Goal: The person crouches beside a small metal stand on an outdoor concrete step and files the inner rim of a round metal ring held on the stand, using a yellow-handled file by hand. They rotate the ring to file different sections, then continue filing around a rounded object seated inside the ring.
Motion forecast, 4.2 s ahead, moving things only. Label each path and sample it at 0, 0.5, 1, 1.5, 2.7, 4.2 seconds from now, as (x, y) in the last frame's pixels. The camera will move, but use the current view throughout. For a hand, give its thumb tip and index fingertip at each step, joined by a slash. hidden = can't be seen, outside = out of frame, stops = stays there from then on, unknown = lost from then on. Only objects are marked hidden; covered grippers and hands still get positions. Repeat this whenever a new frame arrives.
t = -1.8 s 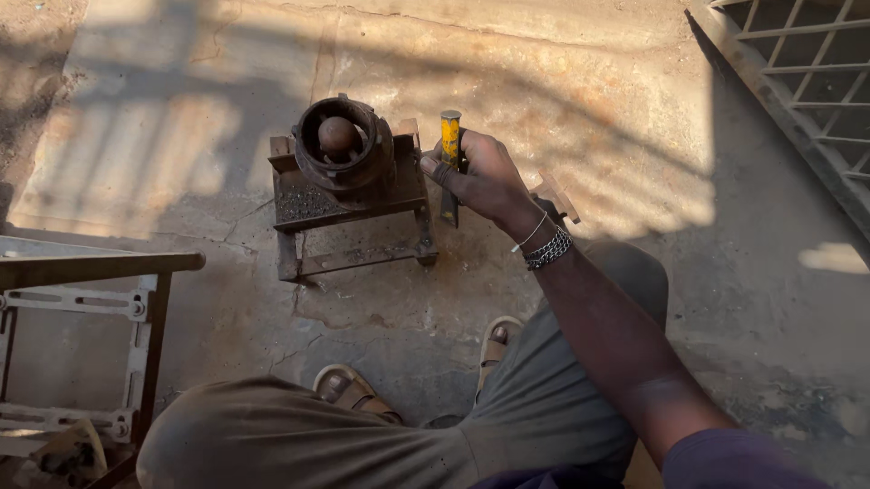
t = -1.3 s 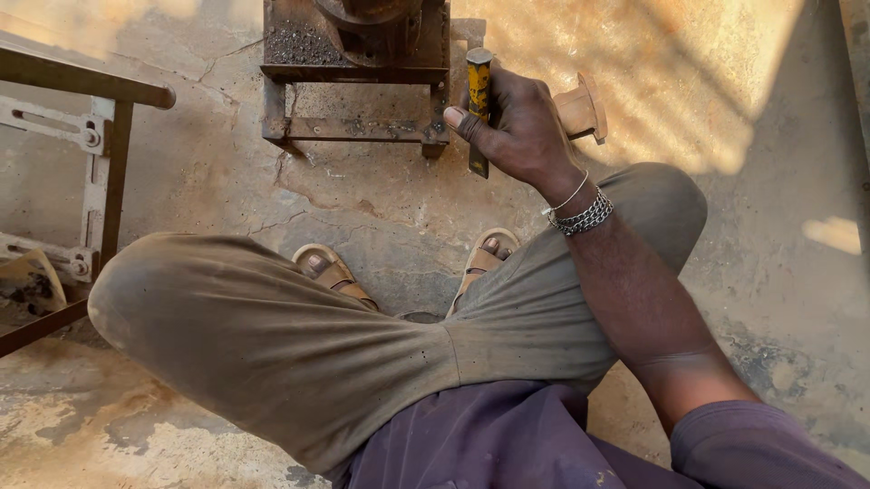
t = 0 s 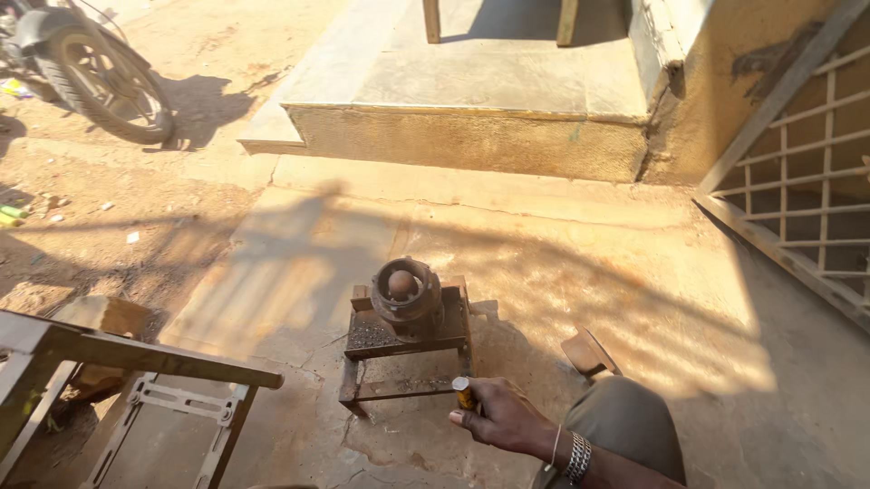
yellow-handled chisel-like file: (466, 399) (498, 336) (465, 253) (450, 258) (449, 266) (465, 264)
round metal ring housing: (405, 293) (423, 284) (430, 287) stops
left hand: (309, 373)/(231, 342) (435, 309)/(393, 250) (448, 317)/(401, 267) (449, 319)/(400, 267) (456, 307)/(394, 268) (455, 311)/(403, 267)
right hand: (456, 416)/(469, 410) (500, 335)/(500, 324) (450, 260)/(459, 243) (440, 266)/(447, 251) (443, 272)/(445, 260) (448, 273)/(450, 266)

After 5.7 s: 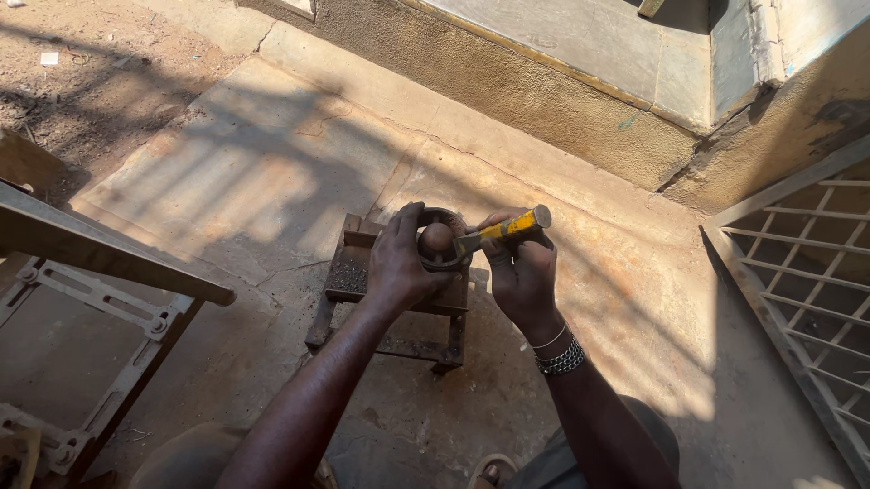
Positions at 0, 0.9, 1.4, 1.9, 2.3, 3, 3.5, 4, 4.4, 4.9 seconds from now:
yellow-handled chisel-like file: (498, 232) (478, 226) (484, 225) (480, 234) (509, 231) (498, 226) (497, 231) (495, 233) (491, 237) (493, 230)

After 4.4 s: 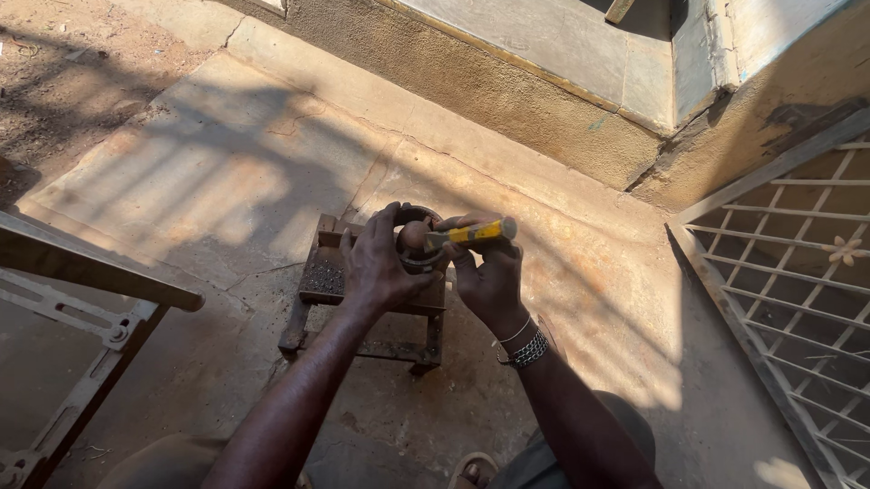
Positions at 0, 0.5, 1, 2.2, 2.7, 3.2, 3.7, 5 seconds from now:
yellow-handled chisel-like file: (468, 235) (470, 228) (487, 228) (469, 226) (469, 223) (469, 225) (466, 227) (456, 232)
left hand: (443, 266)/(398, 205) (435, 282)/(396, 204) (433, 280)/(404, 203) (428, 281)/(398, 207) (427, 278)/(393, 206) (423, 281)/(395, 203) (427, 276)/(385, 205) (420, 281)/(389, 201)

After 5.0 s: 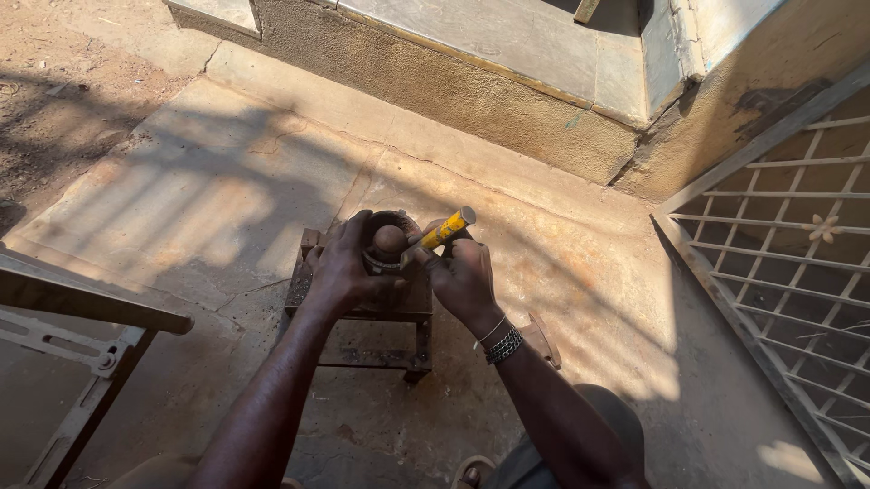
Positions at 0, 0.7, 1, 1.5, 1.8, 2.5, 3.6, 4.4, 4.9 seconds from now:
yellow-handled chisel-like file: (436, 236) (468, 238) (452, 236) (436, 227) (368, 212) (374, 235) (392, 235) (387, 234) (380, 236)
left hand: (407, 288)/(371, 212) (409, 286)/(370, 211) (411, 284)/(368, 209) (442, 264)/(432, 227) (381, 220)/(370, 199) (392, 238)/(378, 223) (400, 240)/(396, 227) (397, 241)/(394, 225) (388, 242)/(379, 227)
right hand: (419, 250)/(421, 235) (435, 244)/(441, 228) (435, 249)/(441, 233) (429, 250)/(427, 236) (404, 290)/(432, 215) (394, 290)/(422, 224) (400, 279)/(418, 226) stops

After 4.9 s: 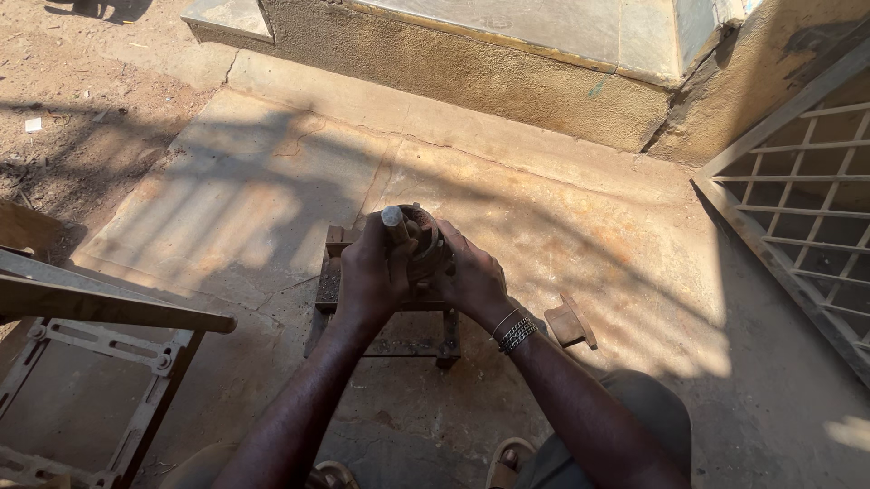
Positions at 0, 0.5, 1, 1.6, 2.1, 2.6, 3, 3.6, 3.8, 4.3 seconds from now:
yellow-handled chisel-like file: (398, 230) (403, 237) (411, 245) (408, 225) (418, 224) (423, 222) (416, 241) (411, 229) (414, 239) (422, 233)
left hand: (407, 235)/(397, 220) (410, 240)/(402, 224) (419, 241)/(415, 231) (420, 234)/(415, 217) (431, 232)/(423, 218) (437, 236)/(427, 224) (430, 237)/(425, 227) (427, 243)/(420, 226) (425, 240)/(420, 227) (433, 241)/(425, 231)

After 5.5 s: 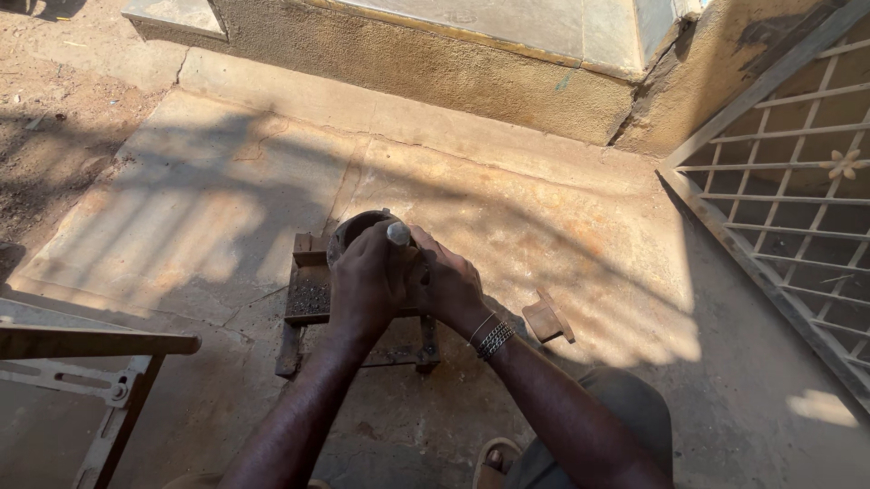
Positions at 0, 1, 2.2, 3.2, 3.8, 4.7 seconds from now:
yellow-handled chisel-like file: (402, 243) (406, 244) (391, 238) (376, 232) (392, 240) (386, 235)
right hand: (405, 273)/(412, 222) (403, 273)/(414, 222) (397, 276)/(410, 224) (391, 280)/(403, 228) (397, 271)/(406, 225) (394, 279)/(403, 242)

